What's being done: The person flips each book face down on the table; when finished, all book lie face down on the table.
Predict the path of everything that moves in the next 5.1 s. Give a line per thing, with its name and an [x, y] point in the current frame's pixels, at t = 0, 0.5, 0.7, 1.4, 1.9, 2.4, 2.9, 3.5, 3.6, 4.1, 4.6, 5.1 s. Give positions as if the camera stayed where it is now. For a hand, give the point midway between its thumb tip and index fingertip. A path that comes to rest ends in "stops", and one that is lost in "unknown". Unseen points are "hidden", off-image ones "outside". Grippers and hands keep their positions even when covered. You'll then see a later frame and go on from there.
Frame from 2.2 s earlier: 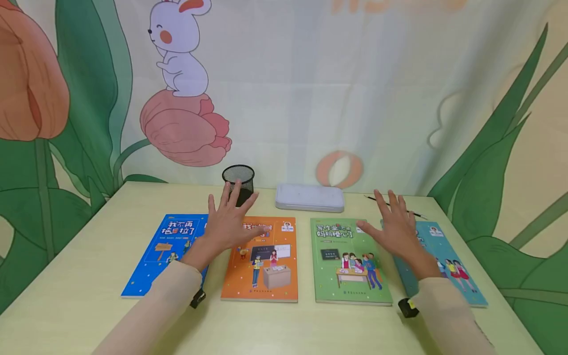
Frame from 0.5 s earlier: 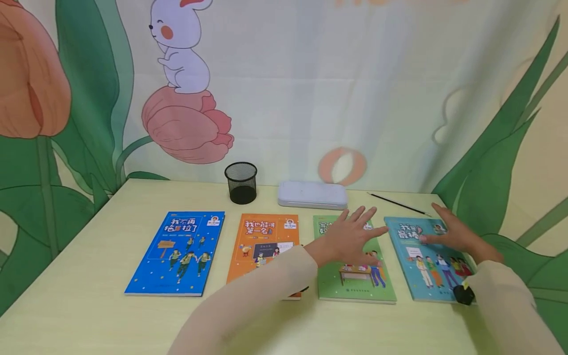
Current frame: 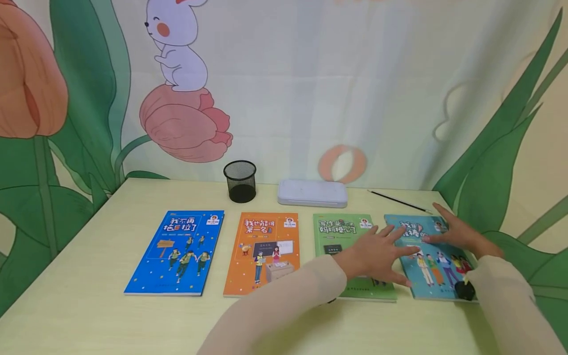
teal book: [431, 254] [431, 254] [431, 254] [431, 254] [431, 254] [431, 254] [431, 254] [433, 253] [435, 253] [436, 250] [438, 248] [439, 238]
left hand: [405, 260] [412, 274] stops
right hand: [418, 217] [417, 217] [416, 217] [415, 220] [415, 220] [413, 220] [415, 221] [422, 217] [424, 216] [427, 208] [426, 204] [424, 193]

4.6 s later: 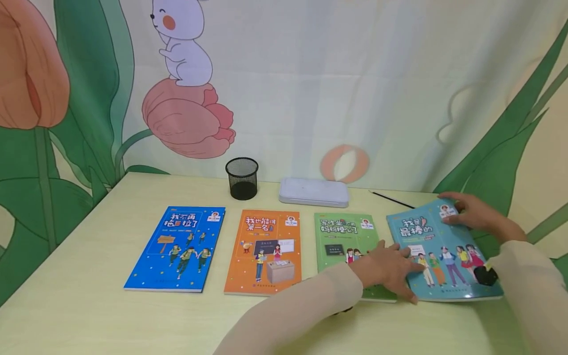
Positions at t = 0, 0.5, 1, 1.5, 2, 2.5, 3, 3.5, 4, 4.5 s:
teal book: [441, 249] [443, 240] [443, 226] [434, 219] [434, 212] [439, 201] [440, 203] [437, 212] [433, 207] [434, 208]
left hand: [413, 276] [423, 273] [439, 261] [440, 250] [438, 242] [422, 232] [415, 225] [412, 216] [404, 208] [401, 208]
right hand: [428, 206] [426, 195] [433, 181] [435, 173] [439, 173] [439, 170] [435, 167] [433, 156] [437, 170] [436, 188]

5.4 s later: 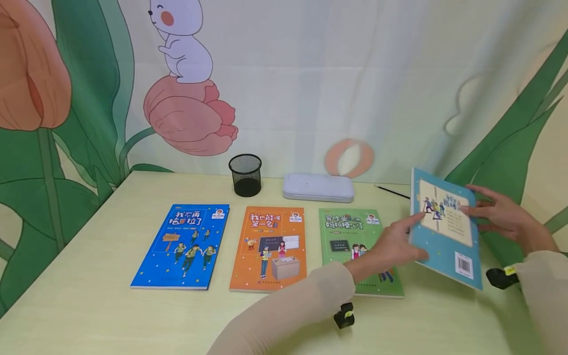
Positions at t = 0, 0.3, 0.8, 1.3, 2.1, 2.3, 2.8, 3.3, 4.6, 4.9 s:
teal book: [445, 226] [445, 232] [447, 241] [446, 247] [445, 250] stops
left hand: [414, 228] [415, 235] [414, 249] [419, 257] [419, 258] [419, 258] [419, 258] [419, 257] [378, 253] [367, 263]

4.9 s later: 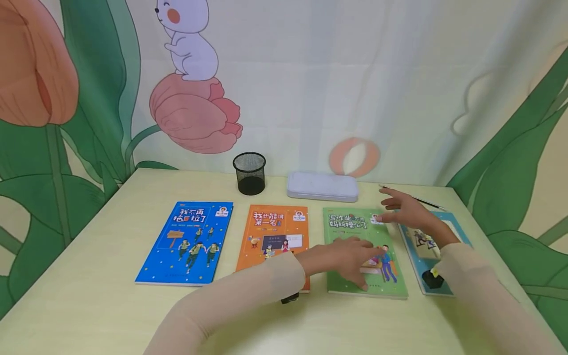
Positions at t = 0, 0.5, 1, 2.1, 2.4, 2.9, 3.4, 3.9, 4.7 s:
green book: [362, 249] [362, 249] [362, 249] [362, 249] [362, 249] [364, 250] [364, 247] [365, 239] [362, 232]
left hand: [370, 263] [358, 277] unknown
right hand: [370, 200] [361, 208] [356, 210] [354, 211] [361, 208] [368, 206] [369, 206] [370, 196] [373, 187]

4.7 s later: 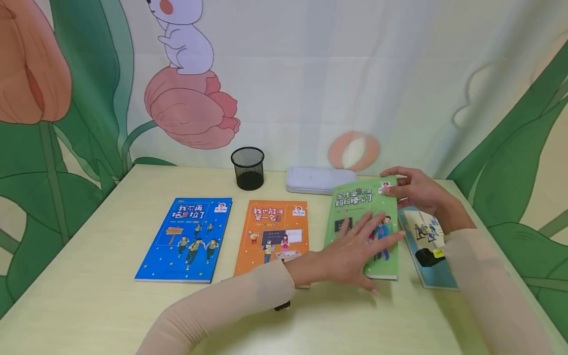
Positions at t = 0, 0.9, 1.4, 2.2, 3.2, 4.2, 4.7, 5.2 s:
green book: [362, 227] [367, 218] [375, 205] [380, 196] [371, 183] [365, 185] [366, 186] [369, 189]
left hand: [383, 256] [381, 246] [372, 232] [358, 214] [347, 192] [338, 185] stops
right hand: [373, 182] [378, 175] [382, 164] [387, 152] [399, 154] [383, 173] [387, 172] [391, 171]

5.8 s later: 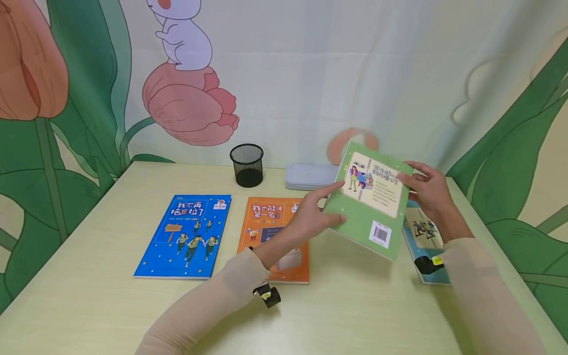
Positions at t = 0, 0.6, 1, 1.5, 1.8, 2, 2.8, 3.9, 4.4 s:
green book: [368, 198] [367, 214] [366, 222] [364, 231] [364, 234] stops
left hand: [340, 198] [340, 217] [341, 227] [340, 237] [340, 239] [340, 239] [339, 239] [336, 234] [316, 225]
right hand: [391, 169] [383, 174] [375, 180] [369, 190] [369, 195] [368, 196] [367, 200] [370, 198] [357, 187]

